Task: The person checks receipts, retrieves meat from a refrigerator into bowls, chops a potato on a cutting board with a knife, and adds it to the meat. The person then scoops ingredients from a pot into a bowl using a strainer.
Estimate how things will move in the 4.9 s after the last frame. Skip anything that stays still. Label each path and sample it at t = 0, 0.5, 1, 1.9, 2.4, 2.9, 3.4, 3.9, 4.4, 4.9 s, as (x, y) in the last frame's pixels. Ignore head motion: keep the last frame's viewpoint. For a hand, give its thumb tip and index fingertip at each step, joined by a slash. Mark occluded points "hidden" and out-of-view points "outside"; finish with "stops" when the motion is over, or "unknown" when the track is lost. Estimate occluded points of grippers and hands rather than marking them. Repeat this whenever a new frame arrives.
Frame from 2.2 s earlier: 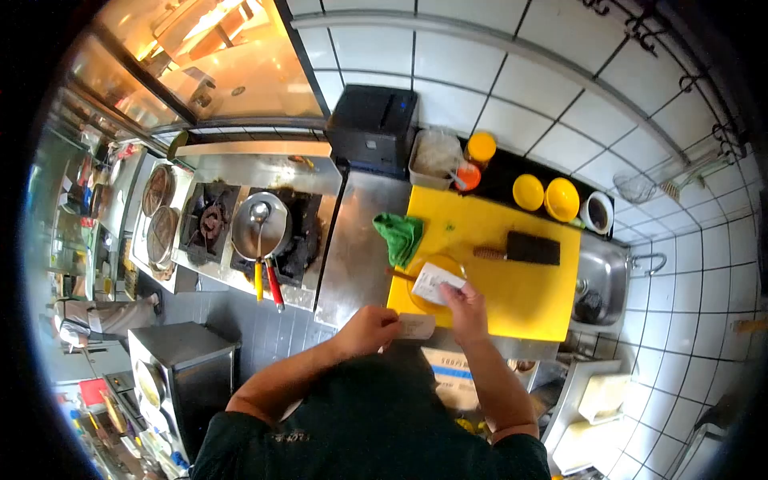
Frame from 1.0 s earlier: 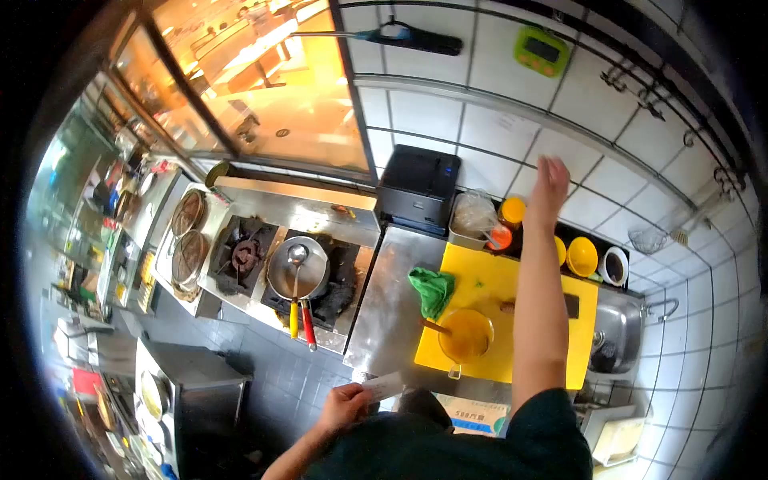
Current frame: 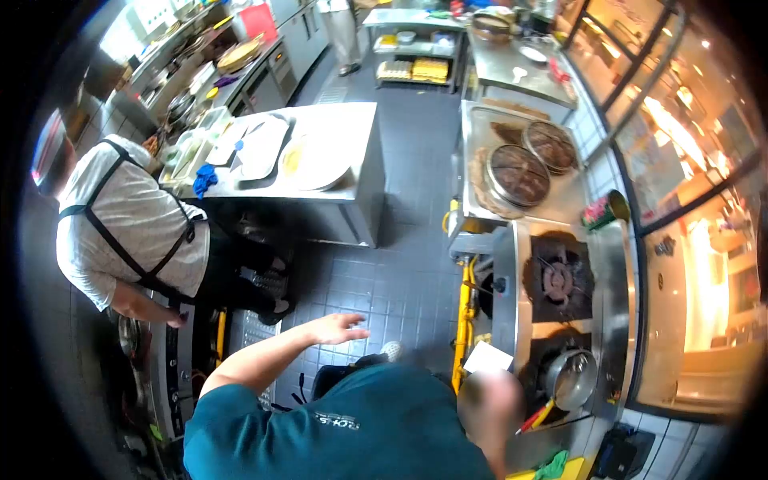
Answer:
white paper receipt: (488, 359) (484, 219) (440, 112) (402, 46) (403, 28) (364, 14) (323, 11) (243, 20) (201, 42) (202, 47)
left hand: (368, 334)/(361, 317) (353, 313)/(350, 314) (363, 232)/(370, 239) (407, 129)/(412, 134) (410, 97)/(415, 100) (361, 73)/(365, 75) (326, 67)/(330, 68) (296, 70)/(298, 74) (197, 45)/(198, 45) (199, 47)/(198, 48)
right hand: (489, 377)/(487, 374) (491, 229)/(489, 229) (448, 115)/(446, 118) (410, 44)/(408, 48) (408, 25)/(407, 30) (367, 11)/(367, 14) (326, 9)/(326, 12) (248, 17)/(247, 20) (205, 41)/(205, 44) (204, 46)/(204, 46)

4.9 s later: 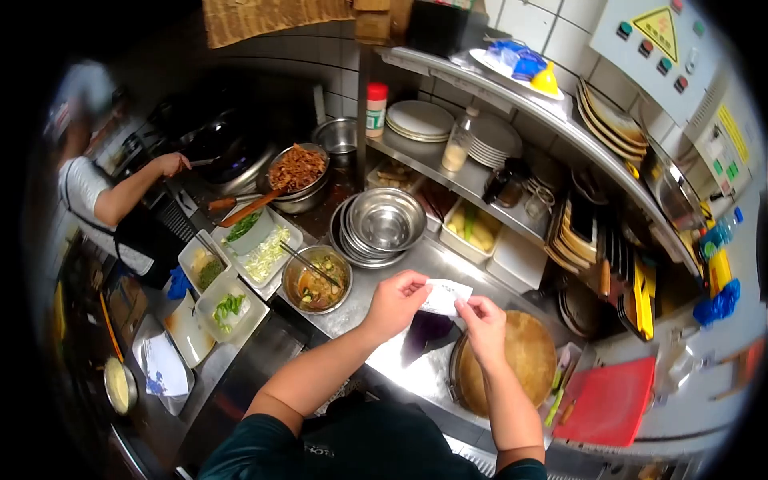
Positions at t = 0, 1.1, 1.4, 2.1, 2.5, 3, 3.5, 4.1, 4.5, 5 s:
white paper receipt: (445, 296) (373, 242) (378, 244) (381, 257) (381, 262) (382, 245) (390, 213) (416, 97) (428, 80) (466, 85)
white paper receipt: hidden (496, 103) (496, 99) (497, 101) (497, 101) (510, 116) (517, 113) (505, 105) stops
row of paper receipts: hidden (456, 82) (456, 82) (456, 82) (458, 84) (475, 94) stops
left hand: (429, 290)/(431, 285) (363, 247)/(366, 244) (367, 247)/(372, 244) (371, 261)/(375, 258) (370, 264)/(374, 260) (371, 250)/(376, 248) (381, 217)/(386, 214) (380, 138)/(381, 132) (365, 226)/(369, 221) (366, 287)/(370, 286)
right hand: (457, 304)/(458, 301) (494, 106)/(499, 103) (493, 103)/(499, 99) (452, 94)/(460, 93) (451, 87)/(452, 85) (475, 100)/(479, 95) (518, 115)/(524, 115) (424, 103)/(421, 108) (437, 79)/(438, 82) (384, 210)/(387, 204)

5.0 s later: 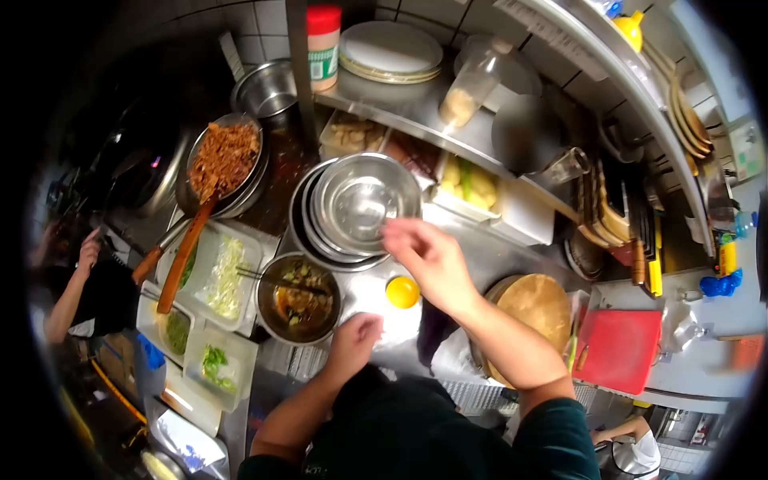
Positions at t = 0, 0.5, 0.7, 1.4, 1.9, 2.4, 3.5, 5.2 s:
empty steel bowl: (366, 203) (373, 206) (391, 203) (542, 343) stops
rectangular steel tray: (222, 469) (222, 469) (222, 469) (222, 469) (222, 469) (222, 469) (178, 466) hidden
white square plate with blue flowers: (190, 440) (190, 440) (190, 440) (190, 440) (190, 440) (190, 440) (218, 470) hidden
left hand: (378, 326)/(382, 322) (329, 204)/(317, 205) (340, 209)/(329, 214) (469, 361)/(466, 351) (406, 409)/(395, 397) (272, 457)/(267, 454) outside unknown
right hand: (392, 246)/(390, 227) (483, 362)/(480, 358) (490, 376)/(488, 371) (539, 411)/(542, 402) (534, 419)/(533, 412) (494, 417)/(491, 410) (340, 418)/(339, 410) unknown

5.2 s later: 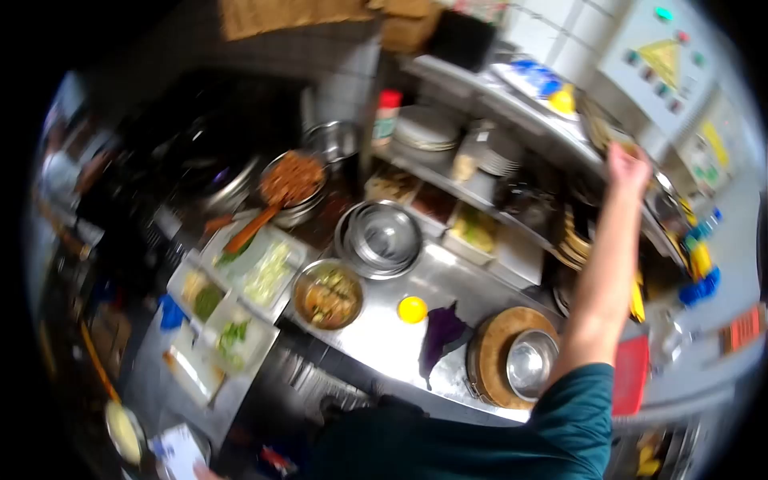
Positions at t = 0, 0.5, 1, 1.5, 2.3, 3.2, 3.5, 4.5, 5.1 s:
cream rectangular plate with brown corners: hidden (604, 111) (633, 190) (270, 377) (196, 374) (201, 379) stops

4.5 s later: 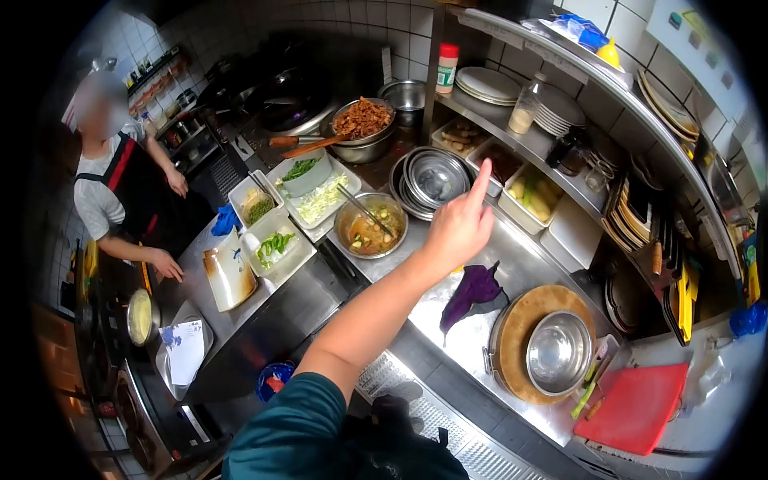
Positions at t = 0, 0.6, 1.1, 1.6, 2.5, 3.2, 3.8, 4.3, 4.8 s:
gray refrigerator door: (687, 467) (687, 467) (687, 467) (687, 467) hidden outside outside outside (549, 465)

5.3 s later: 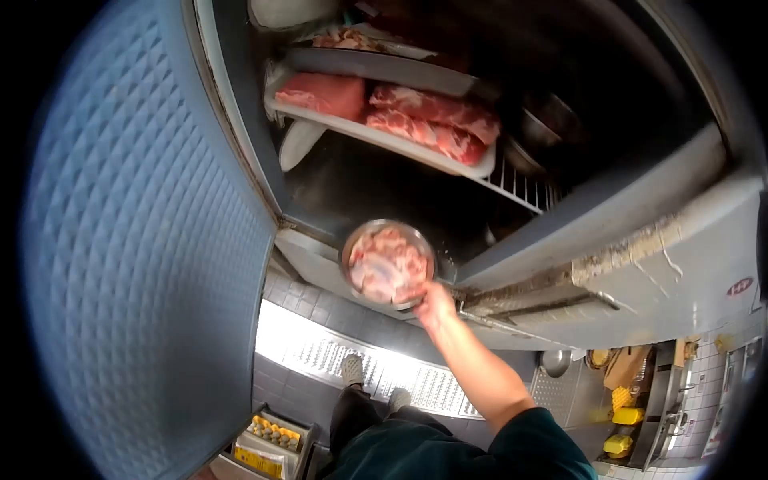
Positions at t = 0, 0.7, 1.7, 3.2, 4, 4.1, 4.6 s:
empty steel bowl: (189, 144) (189, 144) (189, 144) (203, 86) (158, 101) stops
gray refrigerator door: (144, 240) (434, 130) (434, 130) hidden hidden hidden hidden
steel bowl of raw meat: (388, 264) (476, 391) (128, 285) (143, 167) (166, 144) (170, 139) (167, 126)
left hand: (183, 424)/(179, 407) (448, 429)/(438, 401) (121, 320)/(122, 318) (128, 173)/(132, 173) (149, 152)/(151, 151) (152, 148)/(154, 147) (149, 136)/(150, 132)
right hand: (421, 294)/(419, 290) (500, 409)/(501, 401) (135, 270)/(135, 267) (195, 97)/(195, 100) (187, 97)/(191, 94) (196, 87)/(199, 84) (212, 83)/(217, 87)

